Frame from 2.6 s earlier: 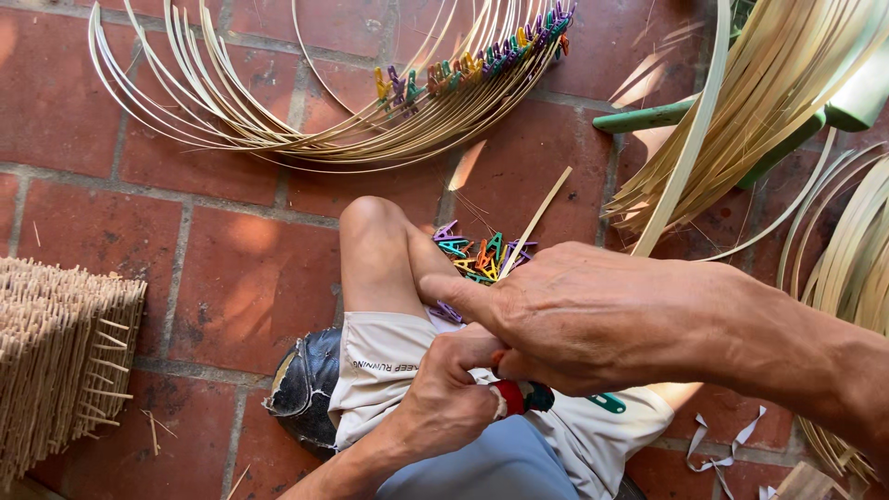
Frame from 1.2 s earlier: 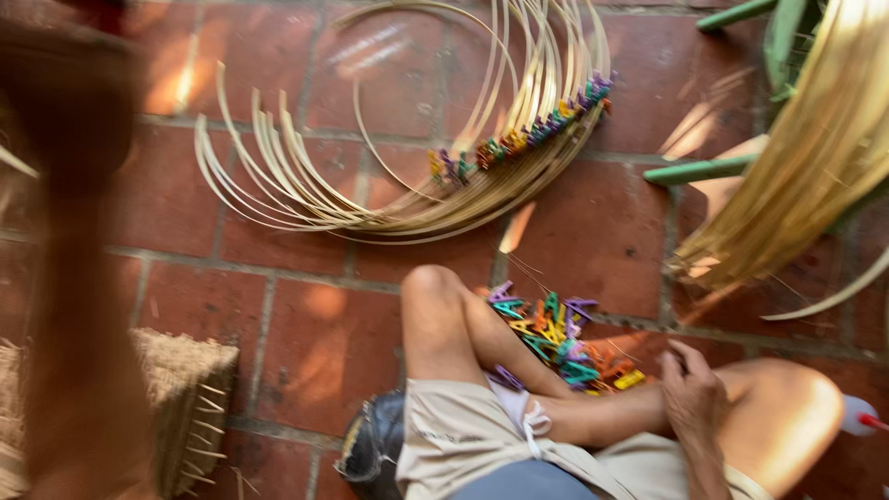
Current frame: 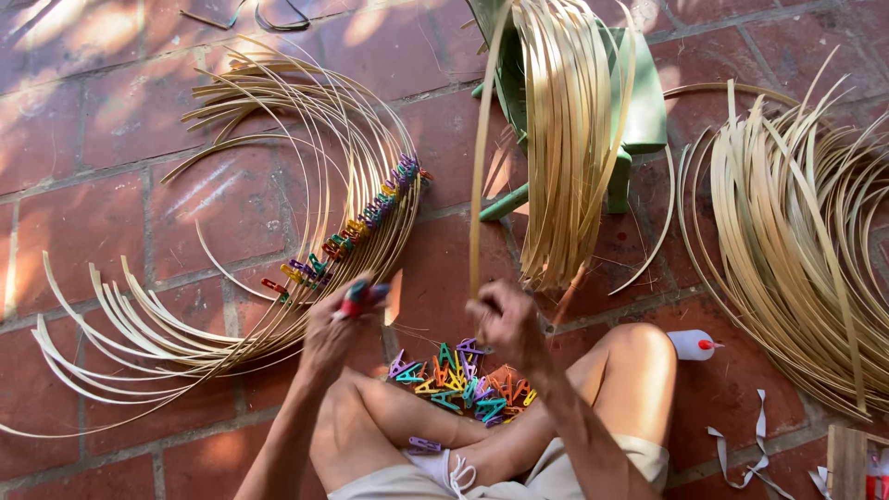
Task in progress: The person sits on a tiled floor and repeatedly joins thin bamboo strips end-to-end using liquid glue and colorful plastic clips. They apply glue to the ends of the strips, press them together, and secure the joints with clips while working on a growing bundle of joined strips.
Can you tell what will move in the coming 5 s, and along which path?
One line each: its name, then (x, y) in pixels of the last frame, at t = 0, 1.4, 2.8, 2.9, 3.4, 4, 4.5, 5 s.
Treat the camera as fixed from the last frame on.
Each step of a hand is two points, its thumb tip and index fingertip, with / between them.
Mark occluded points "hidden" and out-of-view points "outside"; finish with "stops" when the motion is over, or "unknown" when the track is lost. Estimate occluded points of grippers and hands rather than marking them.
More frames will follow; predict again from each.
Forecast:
thin bamboo strip: (481, 160) (471, 328) (403, 364) (403, 363) (413, 366) (453, 399) (461, 398) (455, 386)
flat bamboo strip: hidden hidden (427, 249) (430, 248) (465, 246) (488, 283) (480, 283) (481, 264)
white glue bottle with red nozzle: (690, 344) (690, 344) (690, 344) (690, 344) (690, 344) (690, 344) (690, 344) (697, 315)
left hand: (365, 298)/(369, 272) (410, 448)/(405, 381) (405, 425)/(409, 394) (408, 424)/(410, 393) (420, 421)/(424, 390) (503, 486)/(496, 435) (506, 464)/(496, 415) (522, 457)/(502, 408)
right hand: (473, 306)/(480, 310) (612, 194)/(612, 197) (427, 182)/(415, 167) (421, 250)/(409, 223) (449, 371)/(433, 343) (510, 440)/(477, 369) (706, 356)/(716, 346) (685, 309)/(729, 294)

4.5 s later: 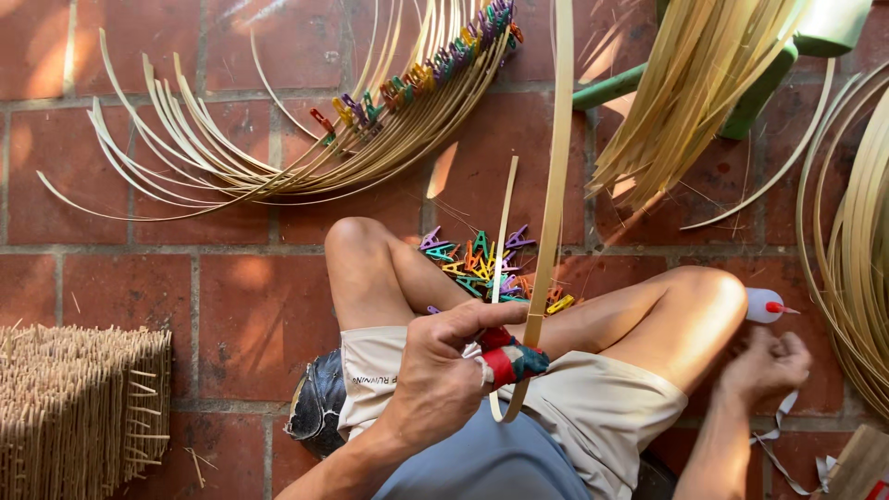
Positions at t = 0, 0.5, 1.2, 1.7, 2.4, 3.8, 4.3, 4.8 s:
thin bamboo strip: (496, 285) (493, 270) (473, 273) (461, 272) (470, 269) (484, 280) (471, 279) (463, 392)
flat bamboo strip: (558, 160) (569, 133) (592, 144) (596, 143) (577, 143) (546, 151) (548, 141) (513, 174)
white glue bottle with red nozzle: (763, 306) (784, 280) (707, 328) (718, 331) (834, 251) (736, 285) stops
purple plastic clip: hidden hidden hidden hidden hidden (563, 294) (540, 333) (521, 340)
left hand: (527, 363)/(530, 312) (548, 361)/(539, 307) (555, 370)/(556, 308) (552, 372)/(562, 304) (530, 366)/(537, 301) (507, 364)/(513, 311) (505, 370)/(513, 315) (476, 368)/(483, 316)
right hand: (770, 326)/(786, 319) (769, 271)/(835, 268) (710, 382)/(723, 295) (730, 368)/(704, 303) (794, 273)/(860, 235) (594, 318)/(567, 285) (567, 357)/(531, 315) (560, 241)/(552, 243)

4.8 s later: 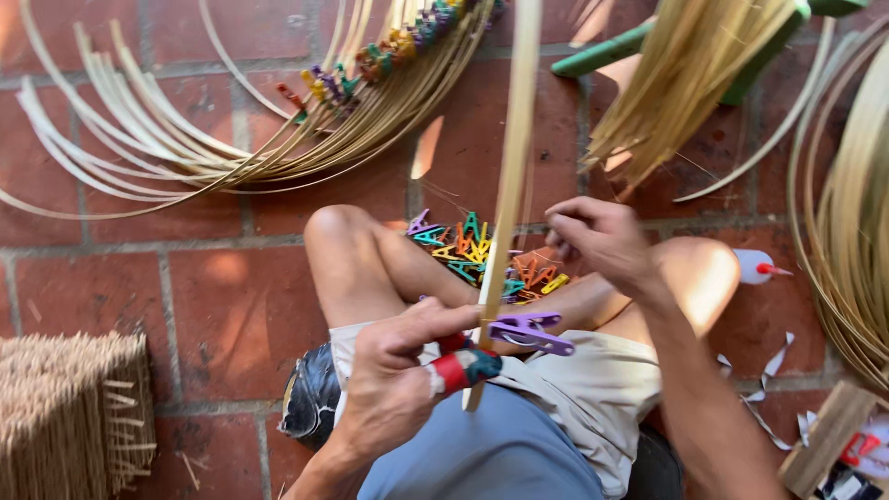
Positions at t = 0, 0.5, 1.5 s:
thin bamboo strip: (472, 393) (487, 266) (433, 268)
flat bamboo strip: (515, 153) (543, 107) (409, 61)
purple plastic clip: (531, 333) (557, 325) (464, 289)
left hand: (485, 365)/(489, 310) (508, 359)/(514, 322) (412, 319)/(423, 292)
right hand: (557, 219)/(548, 221) (522, 215)/(527, 227) (449, 266)/(364, 120)

